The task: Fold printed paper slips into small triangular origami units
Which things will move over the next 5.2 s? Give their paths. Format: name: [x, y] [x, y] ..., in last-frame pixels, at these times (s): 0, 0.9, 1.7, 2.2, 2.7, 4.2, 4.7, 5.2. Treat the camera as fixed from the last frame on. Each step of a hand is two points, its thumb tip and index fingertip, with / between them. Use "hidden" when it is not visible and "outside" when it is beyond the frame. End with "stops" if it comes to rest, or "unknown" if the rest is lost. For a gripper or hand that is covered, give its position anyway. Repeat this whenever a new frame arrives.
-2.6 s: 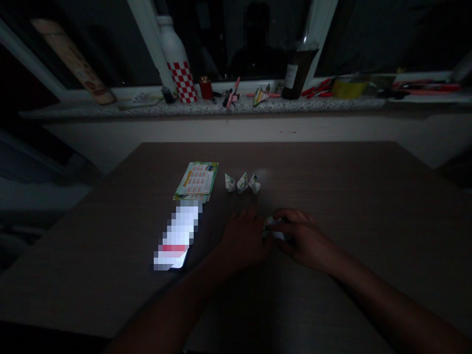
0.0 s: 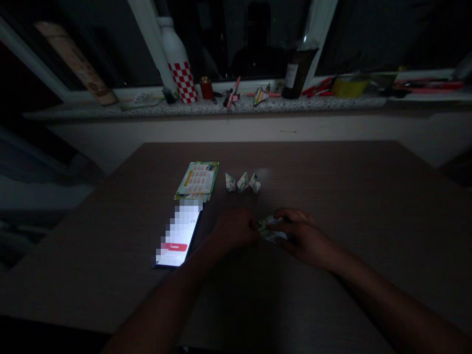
green and white printed paper slip: [271, 229] [265, 227] [272, 220] [281, 223] [283, 225] [272, 211] [274, 218] [276, 225]
left hand: [259, 234]/[256, 235] [252, 233]/[248, 234] [270, 233]/[271, 230] [276, 228]/[274, 229] [282, 233]/[277, 235] [265, 226]/[264, 229] [276, 233]/[277, 234] [269, 228]/[268, 233]
right hand: [280, 240]/[267, 229] [270, 237]/[266, 227] [282, 236]/[275, 233] [286, 232]/[285, 234] unknown

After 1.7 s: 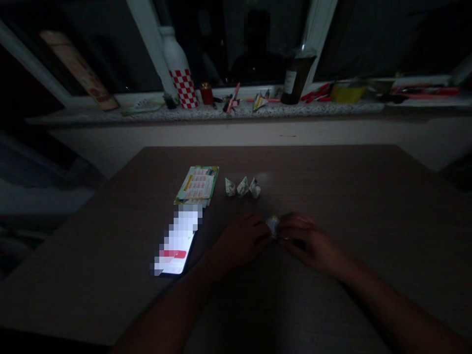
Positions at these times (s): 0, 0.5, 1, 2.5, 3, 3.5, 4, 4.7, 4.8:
green and white printed paper slip: [273, 227] [281, 230] [284, 233] [273, 219] [275, 226] [277, 234] [281, 228] [277, 239] [279, 242]
left hand: [271, 240]/[272, 238] [277, 237]/[275, 237] [282, 241]/[278, 243] [266, 234]/[265, 237] [277, 241]/[278, 242] [270, 237]/[269, 241] [264, 227]/[262, 217] [277, 230]/[276, 232] [279, 233]/[277, 233]
right hand: [283, 244]/[275, 241] [287, 240]/[286, 243] unknown

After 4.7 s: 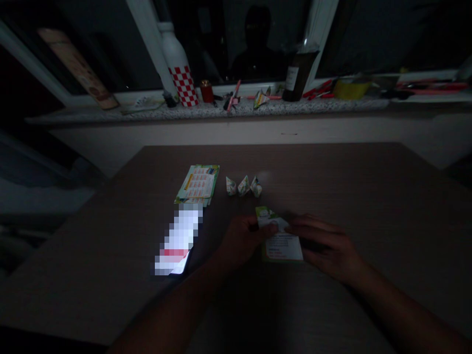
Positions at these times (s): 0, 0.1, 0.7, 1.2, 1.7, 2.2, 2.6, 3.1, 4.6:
green and white printed paper slip: [280, 239] [281, 242] [285, 227] [289, 227] [292, 230] [291, 232] [291, 232] [291, 232] [286, 231]
left hand: [280, 229]/[278, 231] [282, 233]/[279, 233] [272, 229]/[273, 208] [281, 240]/[279, 253] [281, 233]/[270, 215] [281, 233]/[278, 221] [281, 233]/[278, 222] [280, 232]/[279, 222] [277, 227]/[274, 223]
right hand: [296, 244]/[286, 233] [296, 246]/[287, 237] [301, 239]/[297, 234] [302, 237]/[300, 242] [301, 235]/[303, 245] [297, 237]/[299, 247] [295, 236]/[299, 246] [295, 234]/[298, 244] [291, 231]/[293, 241]

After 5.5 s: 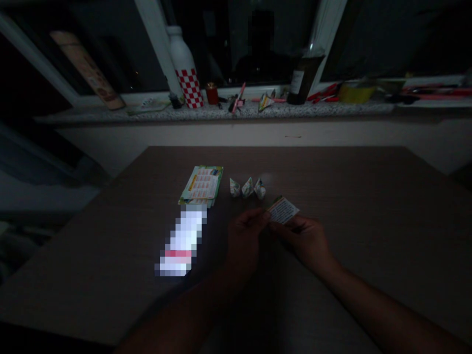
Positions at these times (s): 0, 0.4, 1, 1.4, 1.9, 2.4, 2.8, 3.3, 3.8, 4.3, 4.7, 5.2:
green and white printed paper slip: [282, 211] [276, 209] [280, 215] [281, 216] [285, 218] [277, 217] [280, 229] [287, 231] [282, 226] [277, 220] [289, 233] [292, 234]
left hand: [270, 214]/[267, 210] [267, 213]/[263, 209] [270, 215]/[267, 212] [272, 217]/[268, 213] [274, 218]/[271, 214] [270, 216]/[267, 213] [273, 225]/[272, 218] [282, 238]/[283, 231] [287, 234]/[282, 240] [255, 216]/[253, 221] [286, 238]/[287, 235] [290, 246]/[288, 245]
right hand: [271, 227]/[279, 235] [274, 224]/[277, 232] [283, 223]/[283, 235] [288, 222]/[289, 239] [295, 218]/[295, 239] [306, 221]/[302, 226] [302, 238]/[296, 232] [301, 239]/[296, 237] [297, 244]/[293, 243] [310, 240]/[306, 239] [302, 242]/[296, 240] [298, 243]/[298, 243]

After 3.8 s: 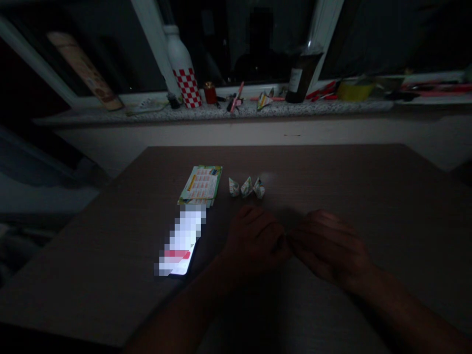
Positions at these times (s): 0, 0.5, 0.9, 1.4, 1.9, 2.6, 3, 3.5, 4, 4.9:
green and white printed paper slip: [278, 226] [273, 221] [286, 233] [289, 234] [292, 234] [278, 228] [289, 231] [286, 239] [284, 226] [289, 238]
left hand: [283, 234]/[279, 240] [251, 217]/[250, 221] [283, 238]/[284, 236] [287, 246]/[285, 245] [286, 247]/[289, 244] [270, 222]/[269, 225] [278, 236]/[279, 233] [281, 242]/[283, 241] [271, 233]/[272, 235] [282, 246]/[274, 254]
right hand: [294, 244]/[289, 244] [306, 240]/[301, 239] [299, 242]/[293, 240] [294, 243]/[294, 243] [300, 233]/[301, 238] [299, 227]/[295, 224] [295, 236]/[294, 236] [289, 240]/[290, 239] [308, 224]/[304, 223] [303, 232]/[295, 233]

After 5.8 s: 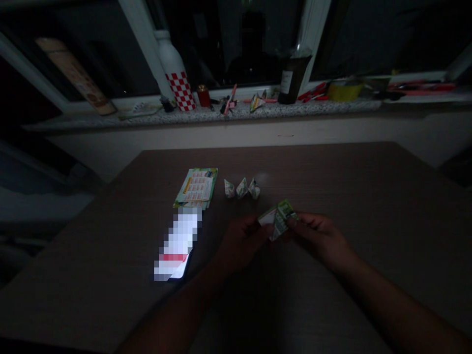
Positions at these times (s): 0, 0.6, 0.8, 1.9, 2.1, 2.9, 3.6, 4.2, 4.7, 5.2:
green and white printed paper slip: [277, 220] [274, 222] [272, 220] [273, 223] [277, 225] [274, 226] [283, 225] [280, 233] [281, 236] [279, 237]
left hand: [273, 228]/[272, 232] [276, 231]/[264, 212] [271, 227]/[263, 211] [266, 232]/[267, 232] [268, 233]/[270, 232] [280, 246]/[277, 253] [279, 250]/[288, 247] [274, 256]/[275, 253] [275, 254]/[279, 252] [276, 242]/[271, 245]
right hand: [288, 221]/[283, 233] [289, 220]/[290, 234] [293, 224]/[290, 218] [300, 216]/[299, 217] [290, 219]/[287, 215] [280, 235]/[279, 228] [286, 226]/[284, 227] [286, 233]/[283, 228] [287, 243]/[281, 239] [286, 242]/[283, 246]

